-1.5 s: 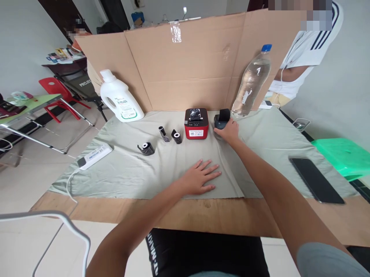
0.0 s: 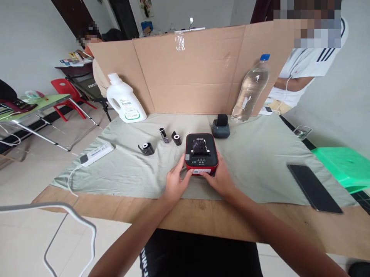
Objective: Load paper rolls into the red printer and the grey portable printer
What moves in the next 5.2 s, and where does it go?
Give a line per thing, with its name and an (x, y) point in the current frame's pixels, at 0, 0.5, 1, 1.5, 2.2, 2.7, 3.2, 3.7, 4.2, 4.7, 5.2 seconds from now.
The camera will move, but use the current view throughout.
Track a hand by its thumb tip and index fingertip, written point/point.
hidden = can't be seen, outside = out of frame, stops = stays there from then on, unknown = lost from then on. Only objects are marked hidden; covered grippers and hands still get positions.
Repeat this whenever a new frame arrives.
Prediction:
black paper roll: hidden hidden hidden hidden (199, 142) (199, 150) (199, 151) (184, 157) (174, 155) (171, 154) (166, 153)
left hand: (191, 169)/(184, 153) (190, 168)/(186, 153) (189, 168)/(190, 155) (189, 168)/(193, 157) (189, 170)/(192, 159) (194, 172)/(199, 164) (193, 174)/(198, 164) (176, 161)/(175, 154) (173, 160)/(169, 154) (169, 159)/(169, 153) (166, 157)/(161, 149)
right hand: (201, 171)/(214, 148) (202, 171)/(217, 148) (205, 170)/(211, 151) (212, 156)/(209, 144) (212, 137)/(209, 139) (205, 144)/(201, 145) (201, 152)/(202, 153) (188, 157)/(182, 158) (175, 156)/(170, 154) (175, 158)/(170, 154) (171, 159)/(168, 148)

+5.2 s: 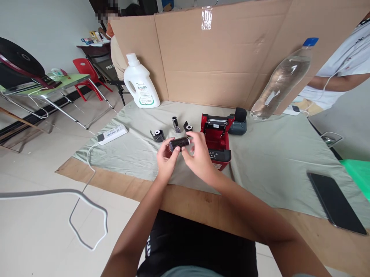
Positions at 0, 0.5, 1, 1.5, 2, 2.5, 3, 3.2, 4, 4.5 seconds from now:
black paper roll: (180, 143) (172, 135) stops
black paper roll with long tail: (158, 135) (158, 135) (158, 135) (161, 137) (159, 137) (162, 120) (201, 143) (216, 135) (213, 144) (214, 148)
left hand: (178, 147)/(173, 139) (173, 136)/(171, 131) (157, 130)/(154, 127) (161, 133)/(158, 133) (160, 131)/(158, 134) (158, 125)/(160, 126) (200, 148)/(198, 147) (205, 155)/(200, 141) (206, 161)/(213, 162) (206, 162)/(213, 163)
right hand: (183, 150)/(181, 138) (167, 186)/(160, 177) (168, 184)/(162, 173) (168, 184)/(162, 174) (168, 185)/(162, 175) (168, 180)/(164, 174) (194, 142)/(193, 139) (211, 138)/(205, 127) (211, 143)/(210, 146) (228, 118)/(221, 114)

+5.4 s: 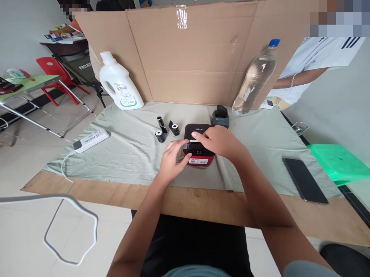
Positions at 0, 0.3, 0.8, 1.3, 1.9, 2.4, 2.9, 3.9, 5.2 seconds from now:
grey portable printer: (221, 119) (221, 119) (221, 119) (221, 119) (221, 114) (215, 134) (205, 156) (205, 158) (205, 163)
red printer: (199, 145) (200, 146) (198, 139) (200, 113) stops
left hand: (189, 153)/(190, 142) (191, 155)/(193, 147) (195, 156)/(188, 136) (199, 128)/(193, 116) (204, 147)/(202, 133) (201, 155)/(199, 144) (194, 153)/(200, 146) (196, 158)/(202, 147) (201, 152)/(198, 152)
right hand: (192, 133)/(213, 147) (210, 134)/(208, 142) (201, 155)/(208, 131) (203, 124)/(207, 107) (214, 120)/(228, 110) (209, 146)/(228, 126) (195, 168)/(214, 143) (197, 172)/(214, 144) (219, 157)/(212, 153)

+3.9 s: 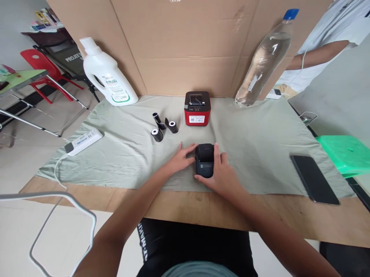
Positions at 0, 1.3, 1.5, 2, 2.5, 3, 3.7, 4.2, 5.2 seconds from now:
grey portable printer: (205, 161) (205, 165) stops
black paper roll: hidden (206, 154) (206, 154) (205, 152) (193, 146) (193, 141) (192, 146) (188, 150) (139, 132)
left hand: (196, 158)/(202, 145) (201, 152)/(198, 152) (203, 165)/(204, 162) (199, 157)/(200, 156) (193, 148)/(193, 143) (191, 146)/(190, 137) (188, 150)/(192, 141) (192, 160)/(194, 140) (142, 127)/(139, 131)
right hand: (197, 174)/(215, 143) (222, 159)/(213, 155) (216, 152)/(210, 151) (211, 153)/(209, 148) (197, 146)/(198, 145) (194, 144)/(193, 139) (193, 144)/(196, 136) (192, 151)/(190, 146) (165, 219)/(155, 214)

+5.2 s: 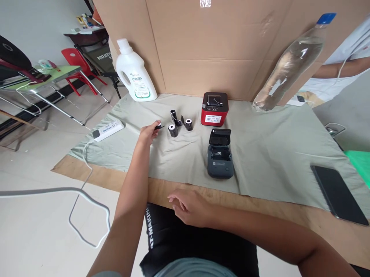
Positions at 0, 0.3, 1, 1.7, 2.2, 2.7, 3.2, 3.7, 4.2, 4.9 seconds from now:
black paper roll: (173, 130) (173, 130) (173, 130) (187, 123) (222, 154) (221, 151) (222, 154) hidden hidden hidden
left hand: (161, 122)/(157, 126) (166, 118)/(162, 122) (156, 117)/(152, 115) (192, 133)/(183, 119) (216, 160)/(219, 163) (213, 163)/(218, 164) (218, 169)/(221, 168) (219, 182)/(219, 179) (214, 153)/(209, 146) (206, 151)/(208, 148)
right hand: (176, 208)/(168, 202) (176, 209)/(168, 204) (177, 210)/(168, 205) (206, 151)/(203, 151) (222, 157)/(219, 155) (222, 149)/(219, 150) (228, 135)/(224, 129) (229, 156)/(230, 158) (225, 154)/(224, 150) (218, 168)/(229, 154)

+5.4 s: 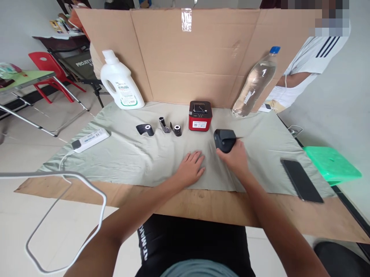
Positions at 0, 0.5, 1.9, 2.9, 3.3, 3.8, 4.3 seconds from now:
grey portable printer: (224, 140) (230, 128) stops
red printer: (200, 116) (200, 116) (202, 151) (201, 153) (201, 154) (202, 155) (203, 150)
left hand: (204, 168)/(205, 158) (200, 154)/(198, 140) (193, 172)/(185, 149) (185, 168)/(191, 154) (188, 164)/(191, 153) (191, 162)/(194, 148) (191, 165)/(197, 158)
right hand: (218, 149)/(232, 139) (220, 131)/(239, 121) (201, 168)/(212, 150) (203, 169)/(212, 152) (204, 168)/(212, 151) (211, 158)/(214, 137) (212, 139)/(208, 142)

